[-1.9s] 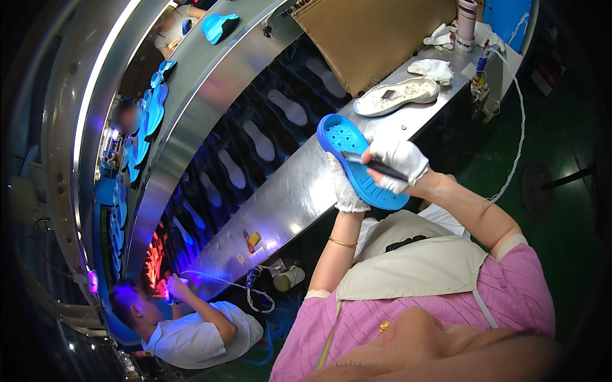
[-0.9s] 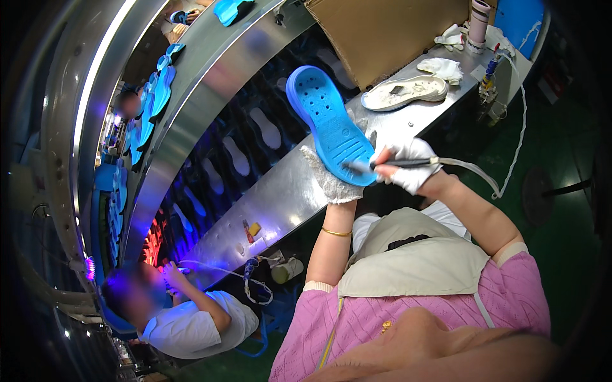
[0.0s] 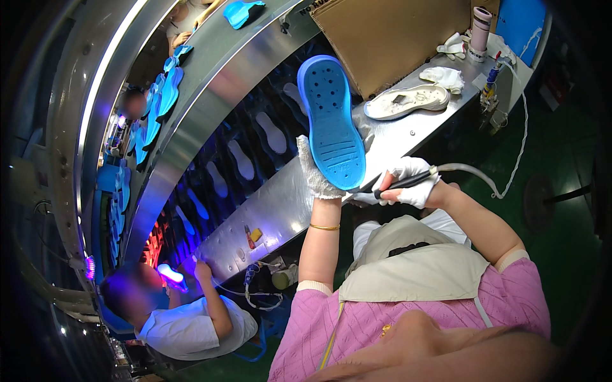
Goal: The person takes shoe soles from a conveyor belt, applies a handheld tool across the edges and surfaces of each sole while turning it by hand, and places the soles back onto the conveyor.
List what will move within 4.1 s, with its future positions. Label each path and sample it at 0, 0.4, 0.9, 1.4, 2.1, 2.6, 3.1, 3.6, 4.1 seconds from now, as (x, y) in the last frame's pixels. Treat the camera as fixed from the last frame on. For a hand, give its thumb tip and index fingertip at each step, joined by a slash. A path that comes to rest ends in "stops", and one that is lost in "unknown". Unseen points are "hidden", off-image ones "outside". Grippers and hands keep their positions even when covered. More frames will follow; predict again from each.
black glue brush with hose: (404, 182) (393, 175) (395, 165) (420, 124) (396, 169) (424, 144) (425, 133) (422, 132) (414, 145)
blue shoe sole: (331, 122) (355, 124) (374, 142) (371, 152) (349, 145) (306, 117) (190, 56) (201, 44) (201, 44)
blue shoe sole: (169, 92) (169, 92) (169, 92) (169, 92) (169, 92) (169, 92) (169, 92) (169, 92) (141, 135)
left hand: (298, 138)/(335, 116) (322, 120)/(358, 118) (353, 133)/(366, 134) (340, 140)/(383, 146) (320, 141)/(352, 137) (258, 125)/(304, 104) (186, 59)/(198, 43) (172, 118)/(164, 111) (160, 143)/(152, 140)
right hand: (383, 196)/(385, 190) (381, 187)/(380, 181) (390, 183)/(385, 178) (402, 136)/(403, 133) (397, 179)/(393, 175) (404, 155)/(408, 149) (403, 143)/(408, 134) (400, 143)/(403, 133) (393, 154)/(396, 143)

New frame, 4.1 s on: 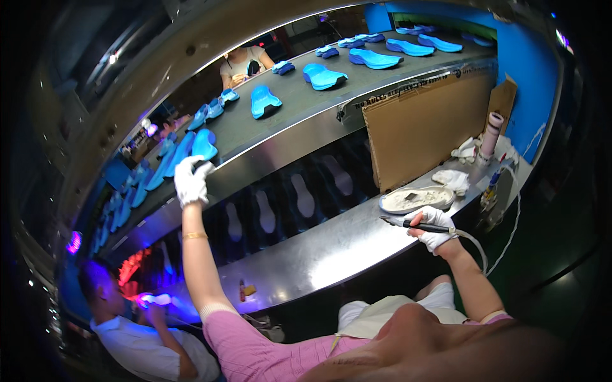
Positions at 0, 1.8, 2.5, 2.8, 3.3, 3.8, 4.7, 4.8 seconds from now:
black glue brush with hose: (427, 227) (398, 265) (411, 263) (406, 267) (403, 269) (409, 260) (411, 243) (413, 248)
blue shoe sole: (203, 148) (374, 271) (368, 254) (350, 240) (342, 226) (374, 226) (373, 231) (366, 227)
left hand: (207, 164)/(200, 158) (336, 247)/(373, 239) (338, 250)/(376, 243) (323, 241)/(354, 225) (305, 242)/(348, 206) (346, 231)/(383, 213) (369, 204)/(377, 213) (362, 204)/(370, 216)
right hand: (408, 233)/(413, 225) (381, 269)/(383, 258) (394, 266)/(395, 262) (385, 273)/(387, 266) (386, 275)/(387, 268) (398, 277)/(397, 269) (399, 258)/(400, 253) (401, 260)/(402, 256)

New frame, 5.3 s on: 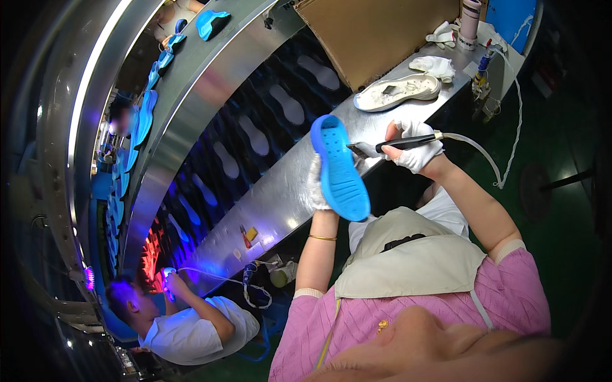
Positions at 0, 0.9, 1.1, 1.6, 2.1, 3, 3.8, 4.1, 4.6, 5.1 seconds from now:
black glue brush with hose: (404, 142) (384, 176) (391, 170) (393, 178) (393, 170) (389, 173) (402, 150) (417, 142) (397, 141) (394, 123)
blue shoe sole: (338, 168) (347, 157) (342, 155) (333, 133) (317, 127) (345, 114) (373, 143) (372, 141) (350, 128) (359, 134)
left hand: (314, 154)/(341, 143) (311, 147)/(340, 131) (304, 147)/(336, 129) (303, 157)/(335, 126) (293, 153)/(317, 123) (303, 120)/(347, 109) (355, 122)/(371, 129) (345, 118)/(365, 125) (321, 134)/(350, 121) (328, 141)/(356, 128)
right hand: (383, 151)/(388, 141) (376, 177)/(372, 168) (376, 182)/(374, 173) (377, 188)/(377, 179) (375, 179)/(374, 174) (378, 180)/(378, 175) (395, 169)/(390, 164) (409, 160)/(406, 156) (376, 151)/(378, 145) (373, 123)/(374, 119)

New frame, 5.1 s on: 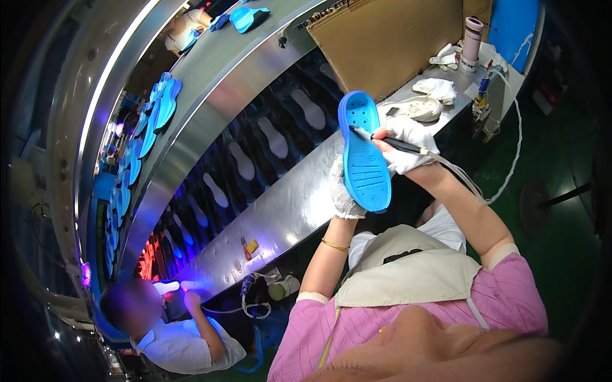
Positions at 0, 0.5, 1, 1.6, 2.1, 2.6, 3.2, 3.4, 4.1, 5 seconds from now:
black glue brush with hose: (397, 144) (397, 117) (389, 175) (402, 175) (431, 168) (421, 158) (407, 164) (406, 161) (419, 141) (373, 170)
blue shoe sole: (362, 153) (362, 157) (350, 160) (332, 156) (258, 110) (188, 63) (176, 78) stops
blue shoe sole: (149, 134) (149, 134) (149, 134) (149, 134) (149, 134) (149, 134) (149, 134) (135, 143) (276, 249) (356, 226)
left hand: (334, 158)/(360, 147) (337, 158)/(370, 146) (322, 161)/(352, 150) (303, 162)/(333, 147) (224, 115)/(275, 85) (210, 73)/(205, 62) (173, 120)/(162, 121) (169, 135)/(155, 133) (229, 155)/(256, 177) (320, 189)/(342, 162)
right hand: (378, 144)/(379, 140) (383, 128)/(386, 123) (375, 181)/(374, 169) (386, 172)/(382, 169) (411, 171)/(415, 166) (402, 165)/(408, 156) (394, 164)/(390, 157) (399, 162)/(394, 158) (407, 146)/(406, 137) (364, 172)/(363, 165)

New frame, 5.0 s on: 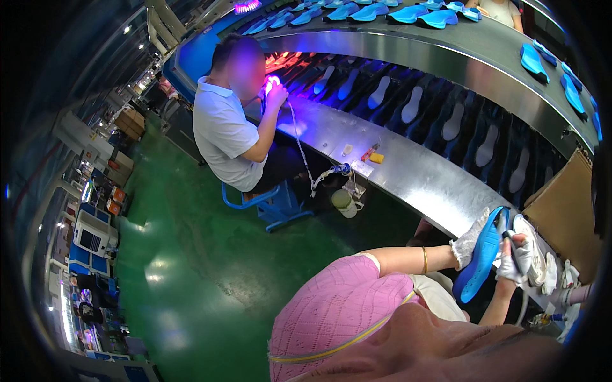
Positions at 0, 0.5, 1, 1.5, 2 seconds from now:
black glue brush with hose: (511, 248) (503, 261) (503, 278) (495, 270) (505, 268)
blue shoe sole: (481, 255) (475, 247) (468, 262) (495, 228) (516, 201)
left hand: (486, 211)/(509, 220) (479, 202)/(499, 214) (476, 231)/(488, 253) (479, 195)/(504, 222) (470, 166)/(512, 179)
right hand: (506, 242)/(512, 239) (495, 250)/(501, 246) (494, 267)/(498, 266) (485, 265)/(490, 260) (496, 254)/(500, 248)

